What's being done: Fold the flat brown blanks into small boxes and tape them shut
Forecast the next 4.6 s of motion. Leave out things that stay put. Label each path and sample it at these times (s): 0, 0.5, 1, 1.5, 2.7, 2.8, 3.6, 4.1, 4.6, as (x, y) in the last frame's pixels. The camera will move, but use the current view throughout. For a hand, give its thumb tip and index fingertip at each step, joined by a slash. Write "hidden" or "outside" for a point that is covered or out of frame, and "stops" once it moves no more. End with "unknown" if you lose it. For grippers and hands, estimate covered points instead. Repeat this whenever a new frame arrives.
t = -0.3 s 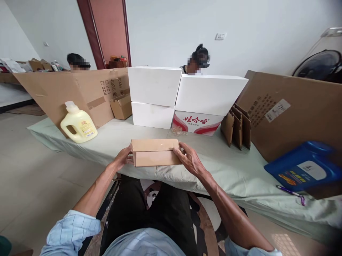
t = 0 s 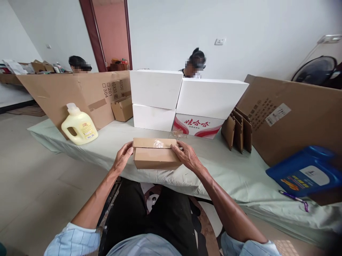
small white utility knife: hidden (186, 156) (189, 154) (180, 144) (172, 141) (164, 148) (153, 152) (154, 149) (188, 145)
left hand: (134, 148)/(135, 143) (138, 155)/(131, 151) (137, 159)/(130, 154) (137, 160)/(130, 159) (131, 160)/(131, 158) (131, 160)/(131, 158) (132, 159)/(132, 154) (132, 157)/(133, 150) (131, 156)/(135, 150)
right hand: (172, 144)/(172, 149) (183, 148)/(181, 150) (189, 154)/(190, 158) (180, 146)/(179, 151) (176, 144)/(175, 147) (170, 149)/(169, 152) (157, 152)/(159, 154) (160, 148)/(160, 151) (192, 148)/(191, 150)

